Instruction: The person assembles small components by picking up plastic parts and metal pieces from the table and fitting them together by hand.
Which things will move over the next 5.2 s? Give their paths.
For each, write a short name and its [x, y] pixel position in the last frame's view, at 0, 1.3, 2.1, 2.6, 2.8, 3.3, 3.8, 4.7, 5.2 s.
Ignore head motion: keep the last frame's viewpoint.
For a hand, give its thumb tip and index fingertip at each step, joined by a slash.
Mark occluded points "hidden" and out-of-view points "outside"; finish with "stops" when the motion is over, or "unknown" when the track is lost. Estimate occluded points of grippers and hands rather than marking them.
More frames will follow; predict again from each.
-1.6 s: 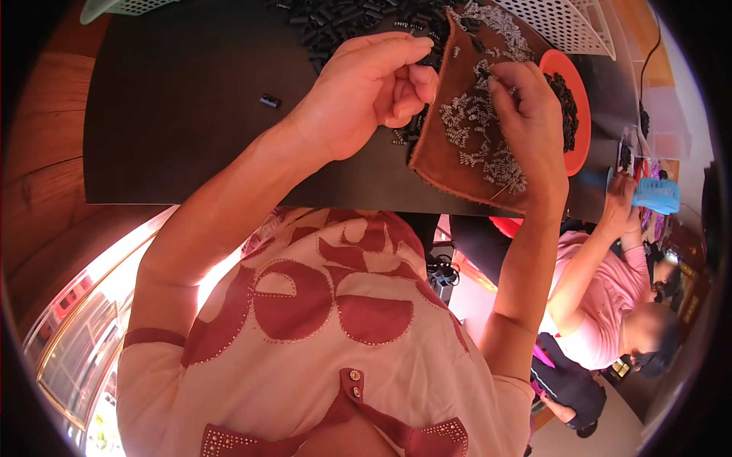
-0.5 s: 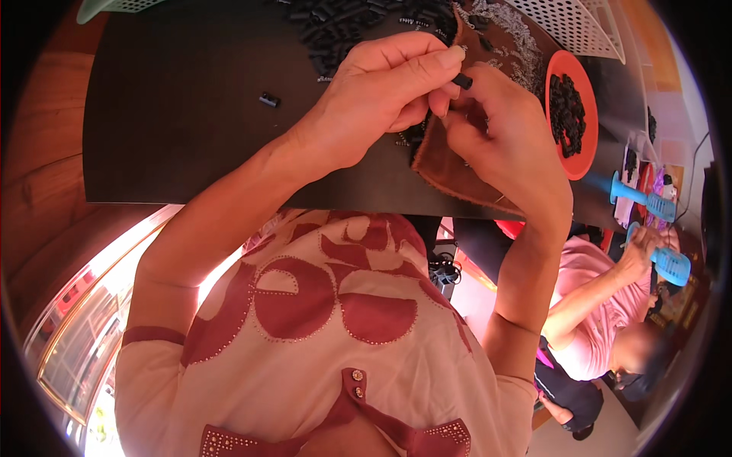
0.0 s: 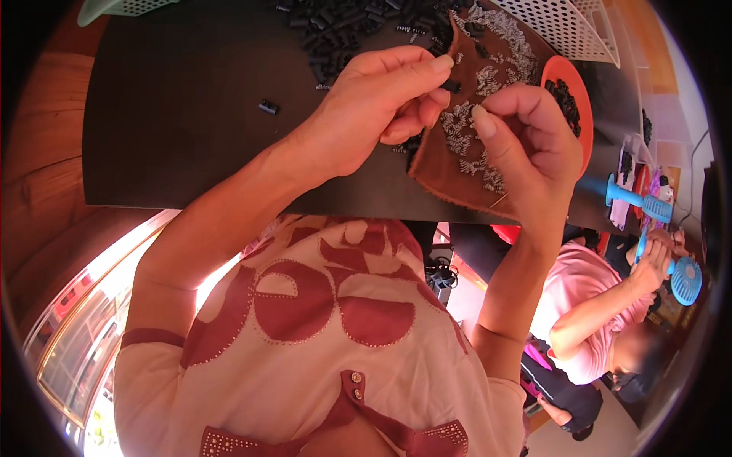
black plastic cylindrical housing: [451, 86] [456, 117] [450, 122] [440, 117] [444, 117] [455, 106] [453, 109] [453, 114] [448, 100]
small black plastic insert: [479, 105] hidden hidden hidden hidden hidden hidden [462, 120] [464, 111]
left hand: [441, 60]/[445, 87] [455, 79]/[450, 126] [451, 83]/[446, 127] [442, 82]/[436, 120] [451, 79]/[437, 124] [453, 70]/[459, 106] [447, 73]/[452, 108] [450, 81]/[446, 114] [441, 64]/[441, 107]
right hand: [478, 115]/[486, 110] [475, 128]/[483, 128] [467, 126]/[469, 128] [462, 128]/[462, 130] [461, 126]/[471, 129] [468, 119]/[470, 118] [456, 122]/[465, 118] [459, 127]/[470, 125] [475, 121]/[475, 118]

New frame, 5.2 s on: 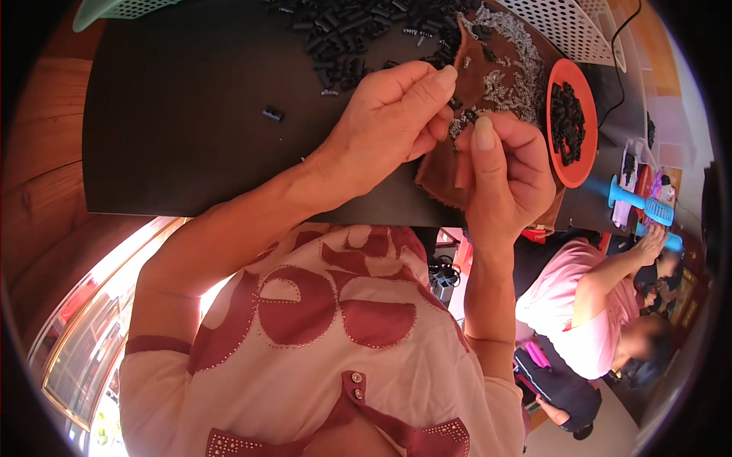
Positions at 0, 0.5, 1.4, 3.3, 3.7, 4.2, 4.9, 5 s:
black plastic cylindrical housing: [455, 104] [465, 113] [449, 109] hidden hidden [486, 118] [468, 127] [468, 130]
small black plastic insert: [471, 115] [473, 119] hidden hidden hidden [495, 119] hidden hidden
left hand: [449, 67]/[449, 111] [461, 76]/[457, 113] [445, 76]/[450, 107] [454, 87]/[457, 123] [472, 94]/[461, 129] [480, 87]/[468, 118] [463, 91]/[445, 124] [463, 93]/[443, 128]
right hand: [483, 126]/[483, 122] [470, 127]/[478, 126] [457, 126]/[472, 127] [463, 148]/[478, 146] [477, 145]/[490, 145] [494, 126]/[501, 132] [473, 133]/[481, 142] [467, 131]/[477, 140]

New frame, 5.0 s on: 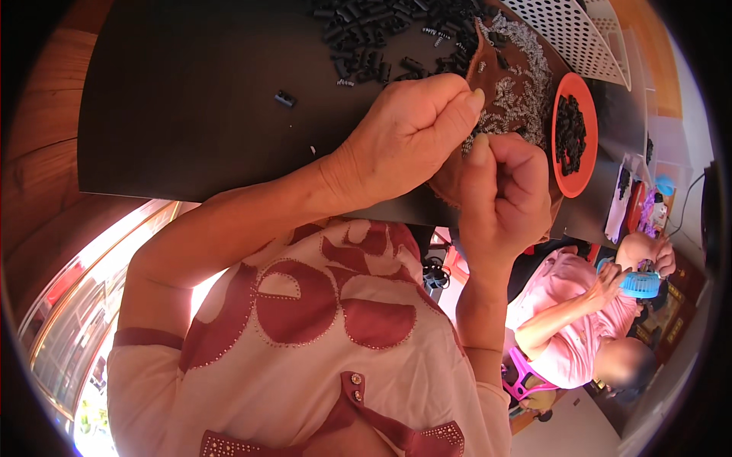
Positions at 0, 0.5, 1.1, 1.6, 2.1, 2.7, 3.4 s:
black plastic cylindrical housing: [477, 135] [478, 148] [482, 162] [480, 162] [477, 159] [473, 156] [567, 159]
left hand: [475, 97]/[451, 130] [486, 109]/[469, 148] [492, 127]/[472, 158] [492, 120]/[470, 159] [492, 120]/[469, 155] [483, 118]/[463, 152] [481, 133]/[444, 180]
right hand: [476, 136]/[485, 145] [475, 160]/[490, 157] [475, 173]/[491, 164] [457, 174]/[487, 125] [459, 169]/[484, 132] [451, 160]/[479, 144] [559, 160]/[569, 152]

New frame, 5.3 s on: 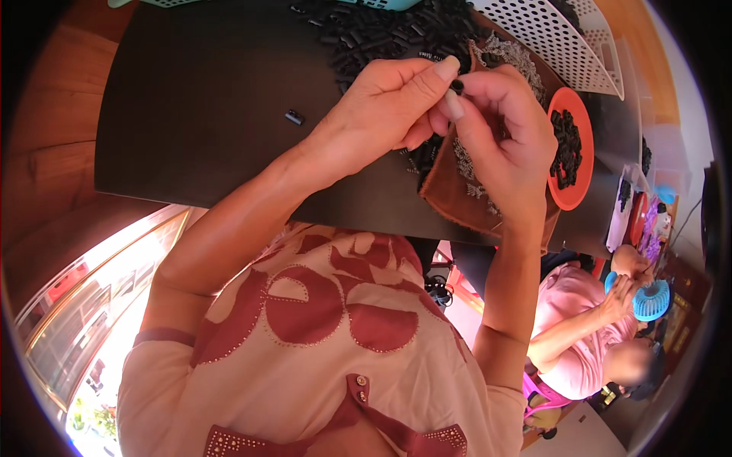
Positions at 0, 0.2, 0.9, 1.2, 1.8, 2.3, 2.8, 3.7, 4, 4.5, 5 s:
black plastic cylindrical housing: [456, 86] hidden hidden hidden [427, 74] [414, 56] hidden hidden hidden hidden hidden
left hand: [453, 64]/[451, 102] [431, 42]/[438, 81] outside/[356, 12] [392, 21]/[406, 49] [411, 52]/[432, 84] [412, 40]/[421, 89] [350, 4]/[369, 29] outside/[338, 20] outside/[291, 0] outside outside
right hand: [452, 100]/[464, 86] [471, 89]/[479, 71] [386, 157]/[389, 145] [422, 136]/[427, 126] [442, 82]/[447, 70] [432, 64]/[428, 50] [435, 109]/[437, 98] [429, 111]/[430, 94] [361, 91]/[347, 72] [394, 59]/[370, 41] [421, 69]/[397, 49]

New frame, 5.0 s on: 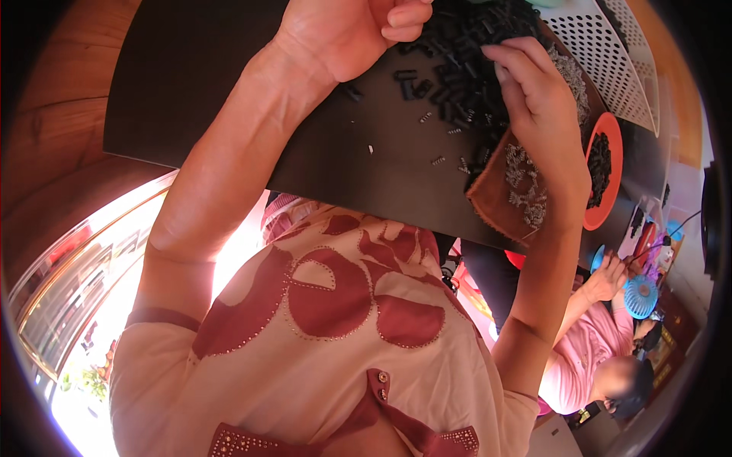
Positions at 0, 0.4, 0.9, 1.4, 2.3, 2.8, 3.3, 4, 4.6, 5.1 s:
black plastic cylindrical housing: hidden hidden hidden [493, 49] [530, 111] [527, 118] [524, 126] [523, 134] [523, 148] [519, 162]
small black plastic insert: hidden hidden hidden [531, 105] [539, 118] [534, 125] [533, 133] [529, 141] hidden hidden
left hand: outside outside outside outside/[495, 40] [539, 85]/[527, 112] [540, 86]/[522, 122] [535, 93]/[518, 129] [537, 105]/[517, 134] [541, 105]/[517, 140] [547, 130]/[509, 160]
right hand: [507, 75]/[492, 51] [497, 71]/[486, 54] [472, 35]/[478, 31] [527, 112]/[535, 101] [539, 130]/[553, 124] [535, 140]/[546, 131] [528, 138]/[542, 131] [515, 145]/[538, 143] [500, 156]/[525, 117] [493, 161]/[529, 145]

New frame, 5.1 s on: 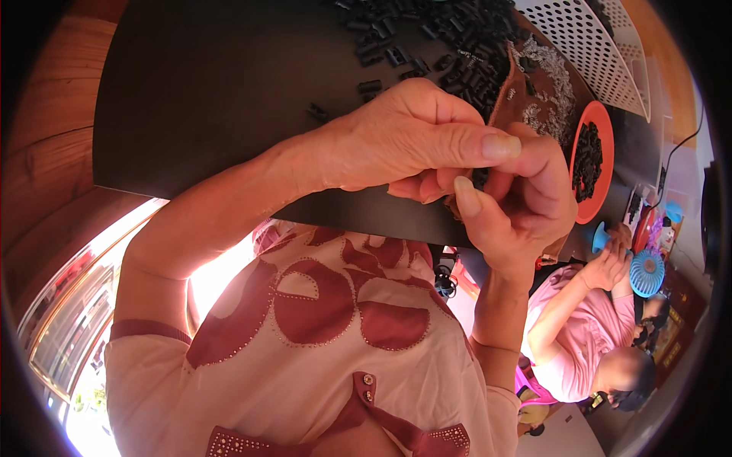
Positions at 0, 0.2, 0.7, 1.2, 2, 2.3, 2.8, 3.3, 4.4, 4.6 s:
black plastic cylindrical housing: [479, 177] [478, 177] [581, 159] hidden hidden hidden hidden hidden hidden hidden
black plastic cylindrical housing: hidden hidden hidden hidden hidden [440, 52] [496, 89] [501, 83] [452, 12] [454, 13]
left hand: [511, 138]/[470, 174] [512, 138]/[472, 176] [458, 29]/[433, 122] outside outside outside [486, 47]/[474, 97] [501, 52]/[486, 95] outside/[440, 14] outside/[448, 14]
right hand: [449, 178]/[491, 157] [449, 174]/[491, 160] [570, 165]/[582, 156] [522, 108]/[522, 89] [440, 56]/[449, 53] [449, 57]/[450, 44] [496, 100]/[523, 58] [501, 89]/[528, 39] [425, 125]/[432, 121] [457, 117]/[455, 105]

